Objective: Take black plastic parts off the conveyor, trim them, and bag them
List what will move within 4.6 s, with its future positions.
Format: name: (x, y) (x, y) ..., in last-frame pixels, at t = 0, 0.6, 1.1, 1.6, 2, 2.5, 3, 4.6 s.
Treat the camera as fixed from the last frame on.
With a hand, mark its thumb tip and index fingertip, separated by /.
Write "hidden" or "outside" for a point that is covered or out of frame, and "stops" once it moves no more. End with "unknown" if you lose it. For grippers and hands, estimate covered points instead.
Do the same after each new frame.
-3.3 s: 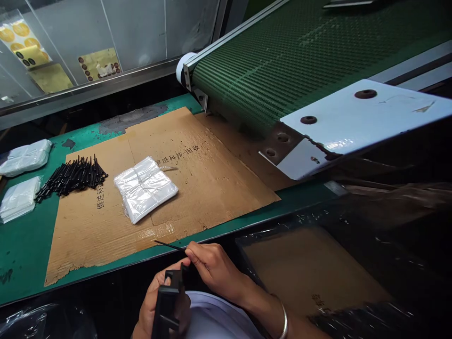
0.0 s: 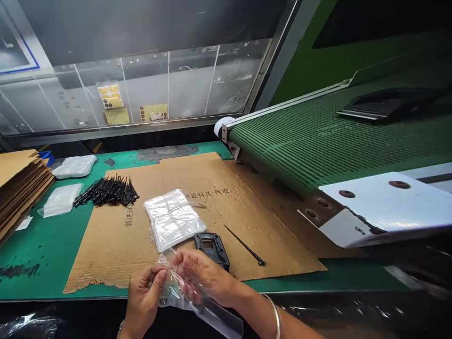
black plastic housing: (213, 250) (213, 250) (213, 250) (213, 250) (213, 250) (213, 254) (230, 267) (174, 276)
clear plastic bag: (194, 297) (189, 292) (206, 278) (179, 271) (168, 267) (159, 268) (161, 270) (170, 277)
left hand: (165, 270)/(170, 275) (163, 276)/(170, 278) (167, 276)/(168, 272) (163, 270)/(157, 269) (158, 272)/(151, 257) (144, 268)/(148, 260) (150, 269)/(150, 262) (187, 297)/(191, 287)
right hand: (181, 261)/(175, 272) (203, 289)/(209, 298) (184, 283)/(196, 292) (190, 252)/(203, 260) (173, 281)/(169, 286) (216, 254)/(225, 259) (223, 285)/(218, 292) (193, 277)/(194, 269)

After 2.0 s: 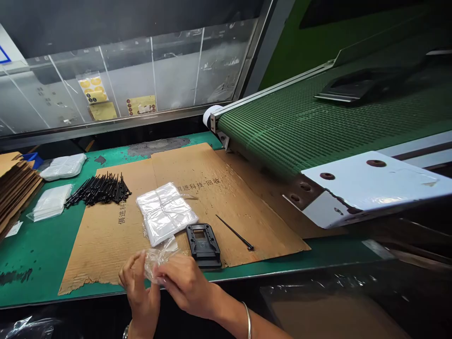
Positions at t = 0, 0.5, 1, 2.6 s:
black plastic housing: (203, 245) (203, 244) (217, 256) (163, 269)
clear plastic bag: (160, 261) (152, 262) (155, 264) (162, 270)
left hand: (151, 266)/(143, 253) (137, 264)/(141, 256) (143, 264)/(144, 257) (178, 288)/(183, 277)
right hand: (163, 274)/(160, 279) (206, 244)/(216, 247) (211, 273)/(208, 280) (184, 268)/(186, 259)

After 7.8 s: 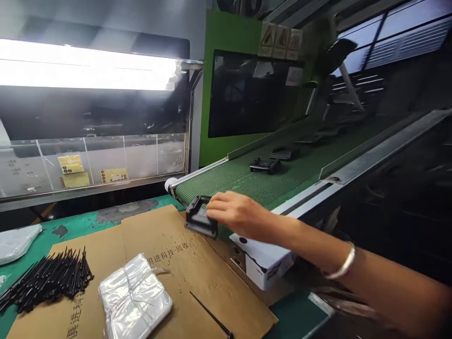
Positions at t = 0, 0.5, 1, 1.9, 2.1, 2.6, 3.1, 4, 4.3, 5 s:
black plastic housing: (202, 217) (171, 308) outside outside outside outside outside outside outside outside
thin black trimming tool: (212, 315) (202, 309) outside outside outside outside outside outside outside outside
right hand: (211, 215)/(215, 222) (195, 317)/(196, 305) outside outside outside outside outside outside outside outside

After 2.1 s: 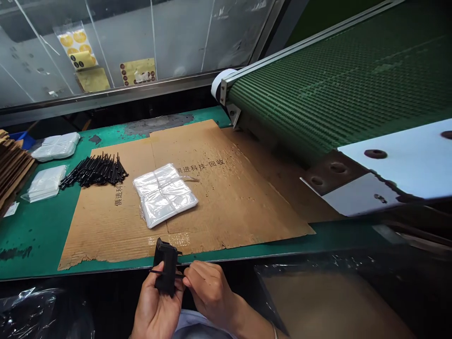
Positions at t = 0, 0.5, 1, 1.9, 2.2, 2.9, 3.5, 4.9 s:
black plastic housing: (167, 266) (175, 279) (175, 279) (178, 288) (174, 286) (184, 307) (182, 320) (185, 267)
thin black trimming tool: (178, 274) (189, 281) (181, 302) (182, 304) (189, 317) (191, 264) (195, 309) hidden
left hand: (163, 264)/(164, 264) (175, 275)/(172, 265) (176, 274)/(172, 263) (180, 281)/(175, 269) (176, 276)/(173, 268) (178, 295)/(178, 271) (173, 311)/(174, 280) (164, 265)/(170, 248)
right hand: (186, 275)/(188, 290) (202, 282)/(200, 294) (192, 293)/(201, 308) (195, 300)/(201, 317) (203, 315)/(209, 330) (204, 269)/(208, 289) (207, 317)/(223, 330) (195, 276)/(189, 278)

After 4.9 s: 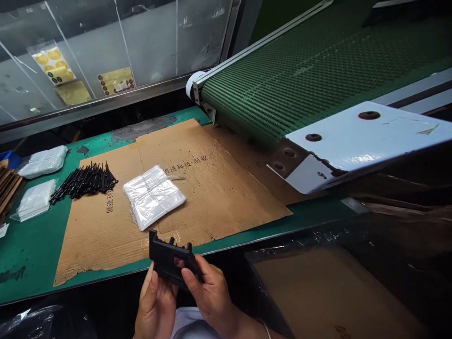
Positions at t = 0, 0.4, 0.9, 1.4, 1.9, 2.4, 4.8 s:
black plastic housing: (174, 262) (163, 279) (174, 287) (170, 285) (171, 297) (154, 299) (178, 228)
thin black trimming tool: hidden (178, 264) (178, 262) (191, 292) (185, 273) (191, 238) hidden
left hand: (154, 263)/(160, 247) (161, 264)/(160, 261) (170, 273)/(168, 280) (166, 269)/(164, 270) (165, 280)/(166, 263) (162, 273)/(169, 259) unknown
right hand: (181, 269)/(178, 272) (191, 265)/(190, 282) (185, 269)/(190, 287) (199, 293)/(199, 311) (194, 275)/(198, 295) (200, 241)/(203, 256) (134, 181)/(141, 188)

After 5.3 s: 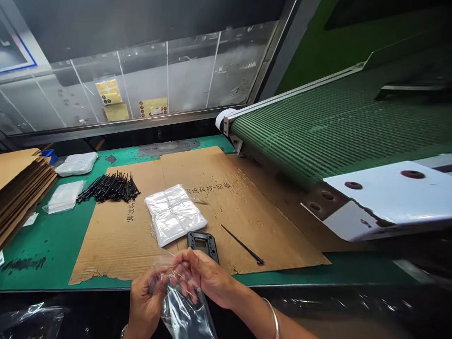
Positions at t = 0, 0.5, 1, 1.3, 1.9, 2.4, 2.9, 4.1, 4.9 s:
black plastic housing: (203, 248) (203, 248) (203, 248) (203, 248) (203, 248) (203, 248) (205, 255) (233, 268) (184, 291)
clear plastic bag: (182, 301) (191, 312) (193, 307) (194, 314) (214, 296) (189, 280) (152, 266) (167, 269) (180, 276)
left hand: (167, 277)/(170, 269) (169, 289)/(174, 296) (166, 283)/(178, 280) (168, 285)/(176, 293) (195, 303)/(194, 305) (174, 269)/(165, 269) (135, 264)/(142, 253) (151, 261)/(152, 255) (173, 272)/(176, 262)
right hand: (182, 253)/(174, 270) (198, 303)/(210, 303) (202, 304)/(213, 315) (202, 313)/(218, 317) (189, 306)/(209, 318) (202, 258)/(204, 266) (207, 257)/(208, 257) (225, 285)/(221, 289) (197, 298)/(189, 289)

